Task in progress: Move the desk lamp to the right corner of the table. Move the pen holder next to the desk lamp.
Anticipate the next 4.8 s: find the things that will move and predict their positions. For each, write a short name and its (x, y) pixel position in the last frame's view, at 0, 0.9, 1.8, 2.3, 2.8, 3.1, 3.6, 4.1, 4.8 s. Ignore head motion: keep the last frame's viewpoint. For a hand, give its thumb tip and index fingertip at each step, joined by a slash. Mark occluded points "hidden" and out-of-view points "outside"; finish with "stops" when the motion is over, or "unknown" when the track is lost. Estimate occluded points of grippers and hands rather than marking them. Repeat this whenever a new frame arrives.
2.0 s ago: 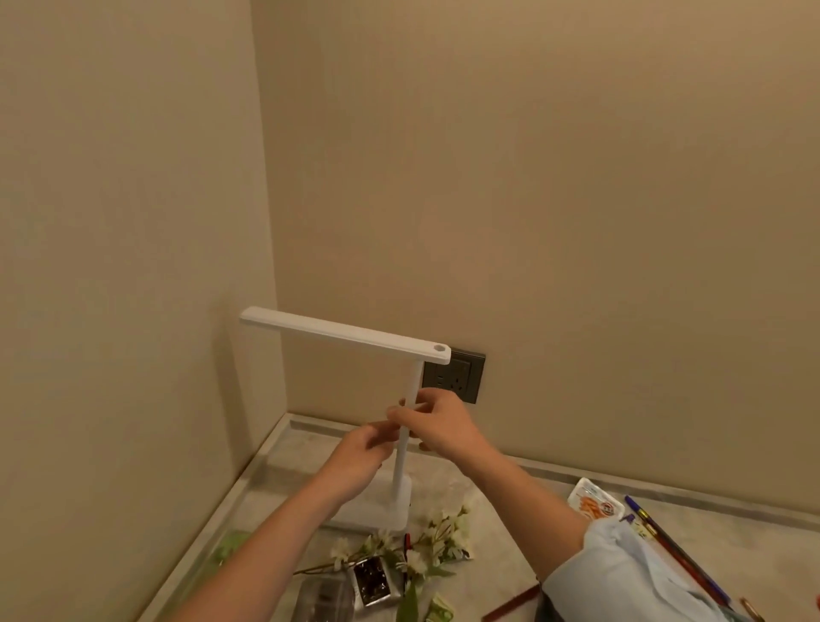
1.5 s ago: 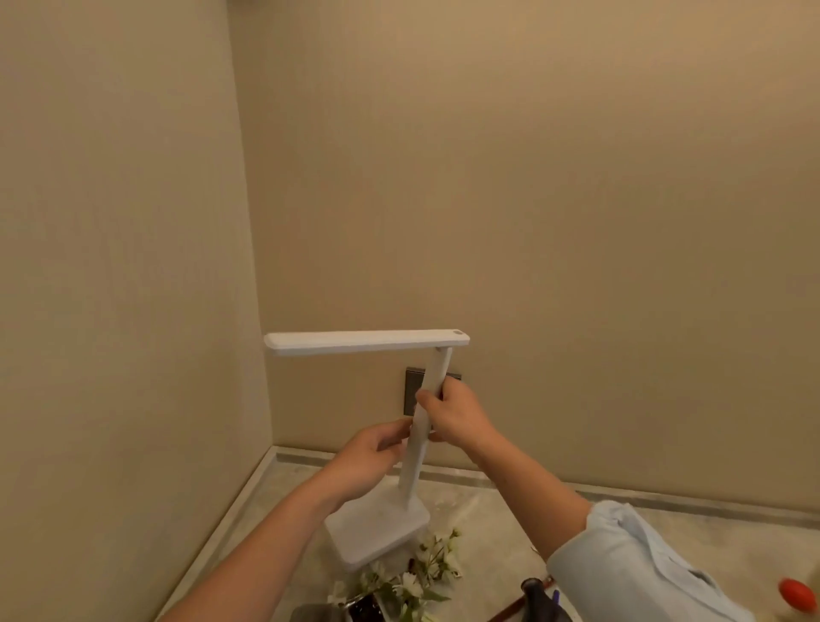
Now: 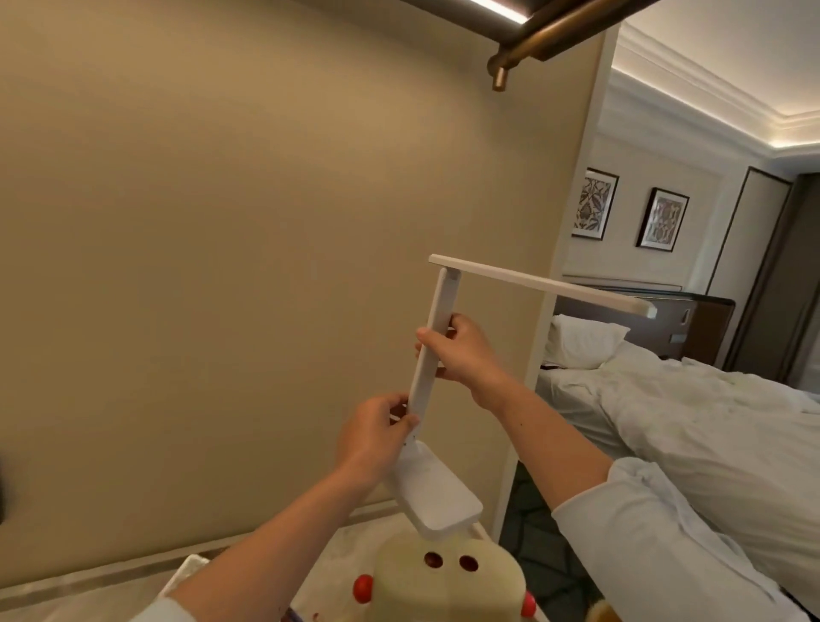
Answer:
white desk lamp: (430, 353) (451, 410) (446, 433) stops
left hand: (419, 411)/(423, 404) (440, 457)/(443, 449) (444, 481)/(440, 475) (442, 485)/(439, 469) (461, 460)/(450, 439) (487, 487)/(478, 464) (549, 565)/(552, 551) outside outside
right hand: (416, 329)/(424, 328) (442, 397)/(450, 395) (436, 426)/(443, 425) (438, 445)/(444, 429) (491, 439)/(494, 409) (512, 465)/(515, 437) (566, 506)/(552, 491) (673, 597)/(641, 568) outside/(634, 612)

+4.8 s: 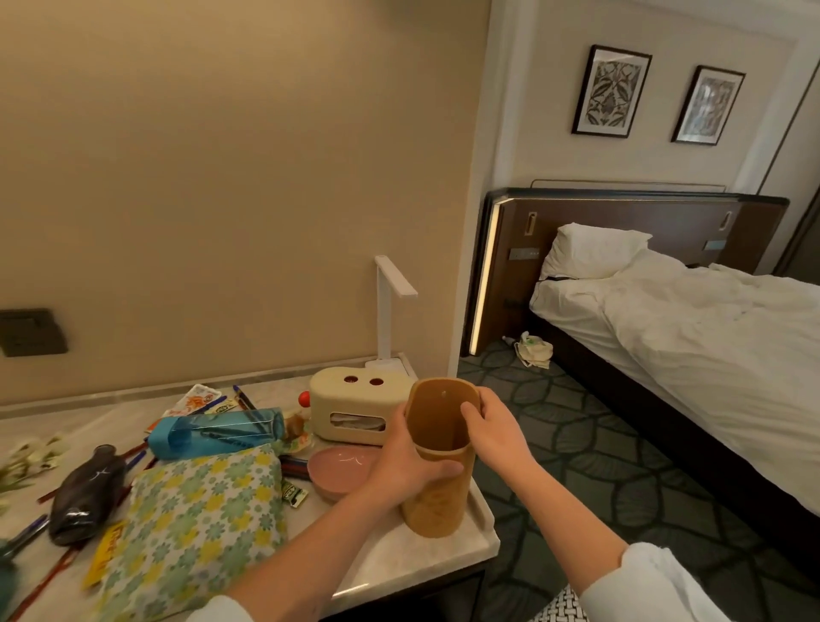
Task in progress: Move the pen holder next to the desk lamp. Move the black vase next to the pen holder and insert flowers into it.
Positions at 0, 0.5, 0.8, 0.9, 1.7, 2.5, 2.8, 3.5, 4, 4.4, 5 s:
bamboo pen holder: (439, 458) (390, 400) (310, 342) (291, 321) (278, 347) (269, 346) stops
black glass vase: (87, 495) (87, 495) (87, 495) (87, 495) (87, 495) (87, 495) (87, 495) (87, 495) (93, 503) (93, 429) (255, 322)
left hand: (469, 466)/(420, 398) (417, 362)/(363, 329) (327, 312)/(281, 281) (305, 300)/(260, 267) (285, 338)/(256, 315) (246, 342)/(222, 323) (182, 354)/(183, 341) (56, 469)/(52, 451) (88, 475)/(87, 471) (90, 414)/(100, 405) (256, 322)/(251, 291)
right hand: (465, 397)/(460, 391) (409, 312)/(397, 325) (331, 267)/(319, 275) (309, 253)/(298, 255) (292, 305)/(282, 303) (274, 320)/(297, 303) (227, 339)/(222, 326) (98, 454)/(111, 436) (87, 458)/(109, 464) (87, 386)/(101, 386) (237, 280)/(251, 276)

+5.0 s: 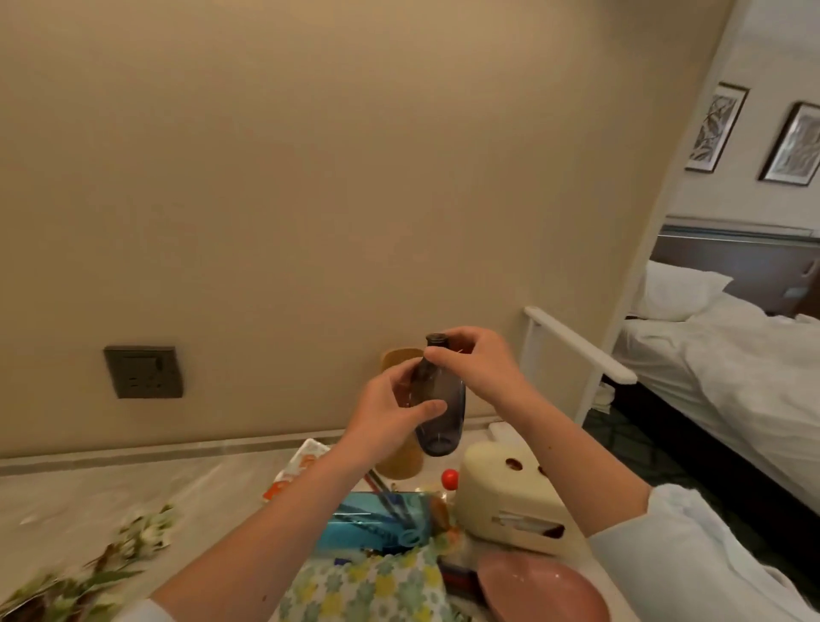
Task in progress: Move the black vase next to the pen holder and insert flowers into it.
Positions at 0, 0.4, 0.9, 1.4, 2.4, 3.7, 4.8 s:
black glass vase: (437, 400) (484, 397) (479, 410) (476, 413) stops
white flower sprig with leaves: (102, 567) (102, 567) (102, 567) (102, 567) (102, 567) (94, 605) (250, 361)
left hand: (445, 403)/(428, 358) (485, 403)/(475, 361) (469, 416)/(469, 391) (467, 423)/(463, 405) (465, 395)/(469, 375) outside/(42, 616) (242, 401)/(243, 381)
right hand: (426, 348)/(431, 339) (478, 361)/(484, 352) (477, 379)/(477, 371) (478, 386)/(480, 377) (486, 364)/(482, 353) (92, 604)/(74, 607) (224, 363)/(226, 351)

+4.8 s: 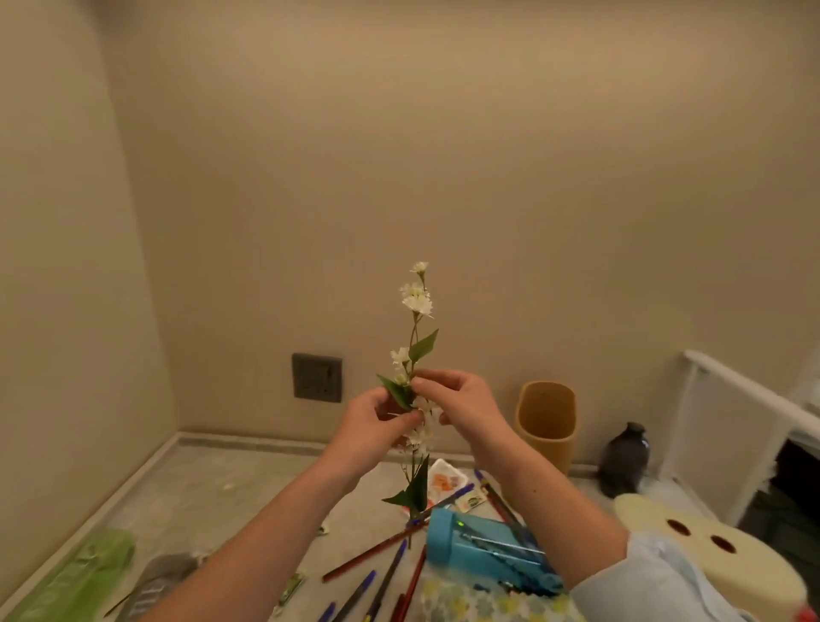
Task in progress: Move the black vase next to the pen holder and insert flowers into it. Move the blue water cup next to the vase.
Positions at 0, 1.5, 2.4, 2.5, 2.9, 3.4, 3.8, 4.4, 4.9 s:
bamboo pen holder: (546, 433) (546, 433) (546, 433) (546, 433) (546, 433) (546, 433) (546, 433) (543, 446) (562, 445)
white flower sprig with leaves: (413, 378) (637, 331) (637, 370) (638, 372) (640, 374) (656, 383) stops
left hand: (421, 413)/(420, 395) (648, 359)/(654, 353) (636, 404)/(643, 406) (636, 408)/(640, 413) (635, 407)/(639, 404) (628, 402)/(609, 385) (583, 404)/(576, 387) (535, 416)/(503, 412) (548, 423)/(542, 427)
right hand: (412, 378)/(409, 367) (654, 330)/(654, 323) (638, 379)/(636, 374) (636, 385)/(636, 381) (642, 391)/(644, 377) (666, 399)/(679, 380) (634, 414)/(641, 403) (569, 429)/(574, 414) (594, 422)/(589, 419)

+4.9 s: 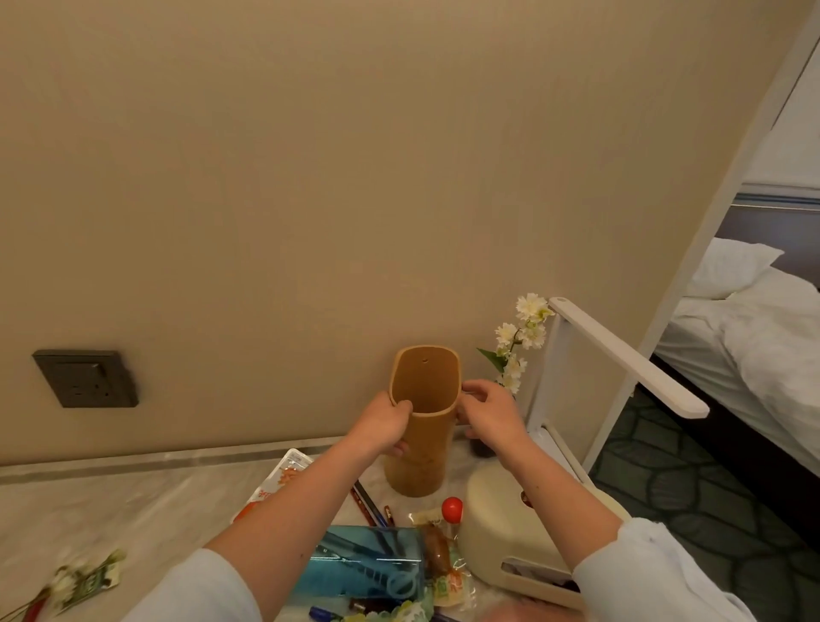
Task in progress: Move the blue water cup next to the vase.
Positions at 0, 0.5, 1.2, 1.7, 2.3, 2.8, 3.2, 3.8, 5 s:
bamboo pen holder: (422, 421) (449, 418) stops
blue water bottle: (356, 563) (356, 563) (356, 563) (339, 547) (340, 518) (364, 420) (379, 395) (383, 405) (391, 428)
left hand: (406, 398)/(403, 400) (437, 397)/(430, 395) (349, 440)/(347, 425) (256, 554)/(260, 520) (253, 533)/(251, 489) (354, 455)/(323, 394) (399, 414)/(356, 374) (395, 425)/(374, 389) (393, 447)/(366, 397)
right hand: (454, 391)/(452, 386) (482, 399)/(475, 389) (408, 434)/(400, 419) (304, 587)/(314, 506) (315, 561)/(318, 489) (345, 438)/(362, 381) (355, 348)/(387, 310) (369, 380)/(370, 334) (384, 413)/(358, 350)

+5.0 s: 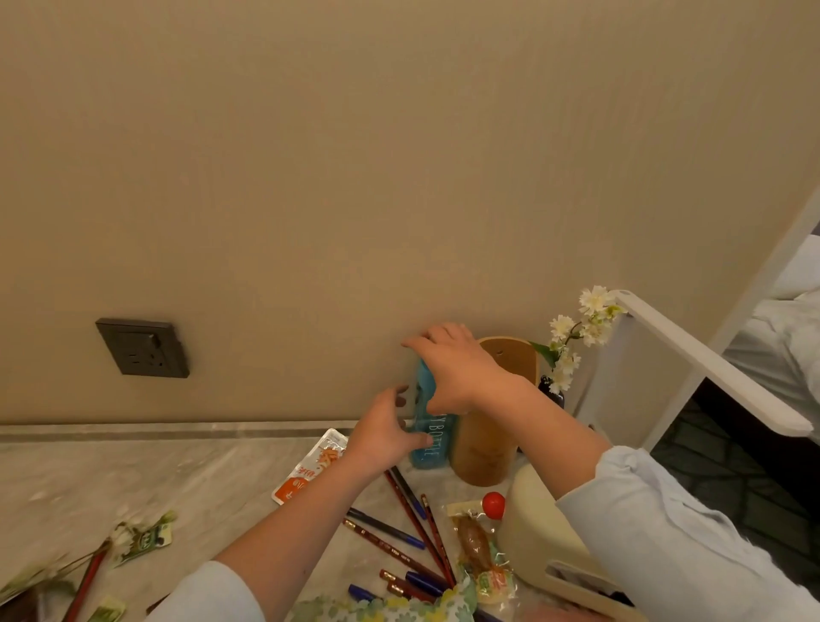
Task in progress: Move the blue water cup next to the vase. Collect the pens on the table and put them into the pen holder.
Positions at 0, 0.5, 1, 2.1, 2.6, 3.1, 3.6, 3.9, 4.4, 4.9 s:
blue ballpoint pen: hidden hidden hidden outside outside outside (229, 596) (286, 528) (333, 476) (479, 373)
red pencil: outside outside outside outside outside outside (263, 580) (294, 533) (406, 453) (540, 357)
left hand: (435, 437)/(407, 383) (373, 479)/(357, 444) (286, 561)/(280, 519) outside/(234, 593) (238, 617)/(235, 621) outside (239, 582)/(238, 571) (276, 522)/(281, 515) (325, 475)/(327, 453) (469, 384)/(489, 367)
right hand: (428, 402)/(403, 336) (384, 451)/(372, 416) (318, 550)/(311, 509) (253, 579)/(293, 578) (268, 570)/(291, 579) (274, 571)/(297, 570) (296, 525)/(298, 523) (327, 509)/(307, 499) (343, 476)/(329, 463) (550, 321)/(542, 304)

